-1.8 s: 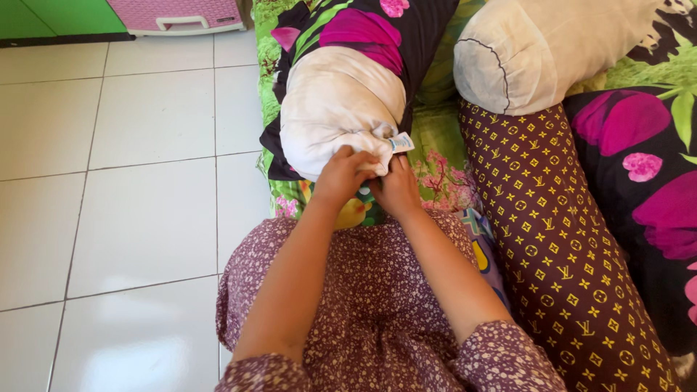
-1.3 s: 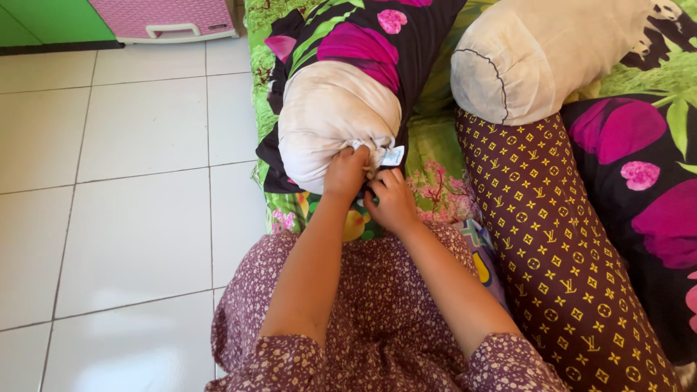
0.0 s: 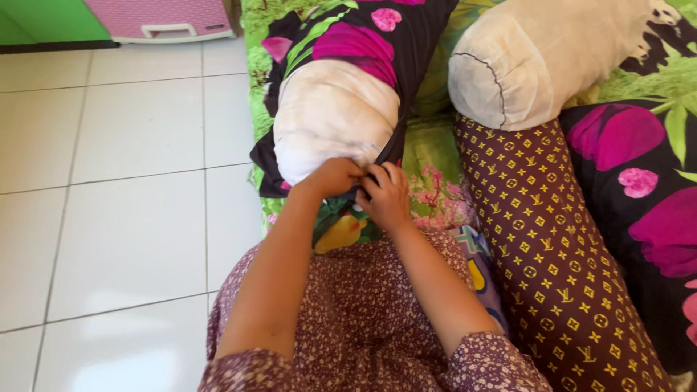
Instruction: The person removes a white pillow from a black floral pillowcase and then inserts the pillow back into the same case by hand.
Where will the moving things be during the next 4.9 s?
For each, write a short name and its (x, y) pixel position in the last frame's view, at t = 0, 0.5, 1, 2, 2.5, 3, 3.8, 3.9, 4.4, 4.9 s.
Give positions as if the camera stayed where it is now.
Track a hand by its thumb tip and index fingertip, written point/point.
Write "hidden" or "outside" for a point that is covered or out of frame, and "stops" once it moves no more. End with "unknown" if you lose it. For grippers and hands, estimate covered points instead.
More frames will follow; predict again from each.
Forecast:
white pillow: (334, 118) (332, 118) (333, 113) (347, 115) (348, 118) (348, 126) (347, 126) (347, 121) (348, 122) (353, 140)
black floral pillowcase: (357, 47) (350, 45) (347, 43) (351, 46) (350, 50) (348, 59) (348, 59) (348, 56) (348, 58) (354, 76)
left hand: (359, 181)/(361, 178) (316, 184)/(313, 185) (327, 169)/(324, 175) (342, 186)/(340, 185) (355, 185)/(344, 156) (362, 195)/(350, 173) (355, 191)/(345, 181) (352, 186)/(345, 177) (352, 174)/(345, 175) (357, 196)/(352, 192)
right hand: (360, 195)/(363, 182) (357, 192)/(358, 182) (343, 192)/(345, 186) (359, 179)/(368, 169) (367, 180)/(374, 168) (363, 189)/(364, 180) (364, 187)/(368, 182) (365, 189)/(369, 181) (369, 178)/(380, 168) (375, 182)/(384, 191)

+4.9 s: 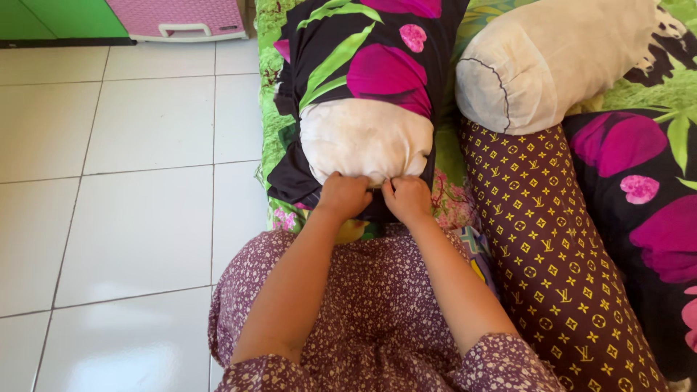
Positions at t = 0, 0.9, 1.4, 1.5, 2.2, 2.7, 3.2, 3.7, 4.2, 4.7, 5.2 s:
white pillow: (366, 138) (367, 125) (360, 108) (360, 107) (353, 105) (353, 105) (354, 102) (368, 123) (363, 119) (366, 128) (380, 129)
black floral pillowcase: (370, 76) (370, 66) (363, 58) (363, 56) (362, 53) (362, 54) (360, 53) (365, 67) (361, 68) stops
left hand: (368, 194)/(362, 190) (364, 172)/(365, 167) (342, 151)/(340, 144) (352, 157)/(356, 146) (383, 148)/(376, 144) (369, 147)/(348, 151) (331, 148)/(325, 144) (379, 178)/(376, 171) (336, 149)/(310, 151) (334, 151)/(325, 150) (340, 122)/(339, 101)
right hand: (386, 180)/(394, 190) (385, 180)/(395, 168) (387, 177)/(420, 154) (386, 178)/(417, 156) (378, 181)/(413, 162) (379, 184)/(408, 161) (381, 180)/(410, 158) (377, 186)/(386, 154) (374, 186)/(375, 160) (380, 183)/(390, 176) (379, 185)/(388, 182)

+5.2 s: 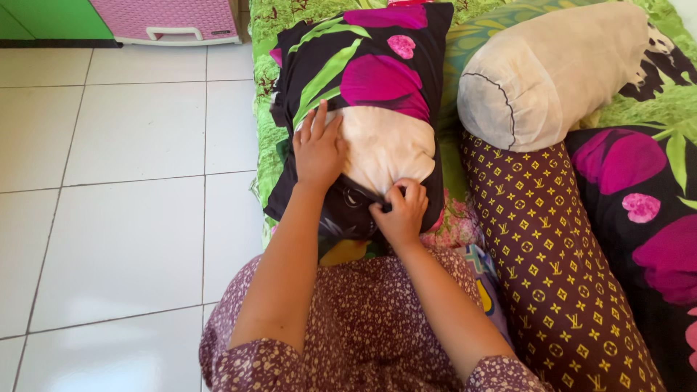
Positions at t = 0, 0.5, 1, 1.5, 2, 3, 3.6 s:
white pillow: (381, 147) (384, 153) (371, 153) (360, 128) (346, 146) (368, 179) (360, 182)
black floral pillowcase: (362, 89) (359, 97) (319, 102) (281, 174) (298, 182) stops
left hand: (339, 139)/(338, 117) (357, 104)/(354, 101) (347, 125)/(341, 124) (321, 120)/(330, 120) (355, 179)/(351, 177) (361, 162)/(340, 135) (372, 179)/(365, 144)
right hand: (380, 205)/(390, 202) (376, 210)/(388, 205) (377, 194)/(384, 184) (419, 81)/(425, 86) (388, 132)/(388, 132) (396, 145)/(407, 124) (384, 154)/(383, 144)

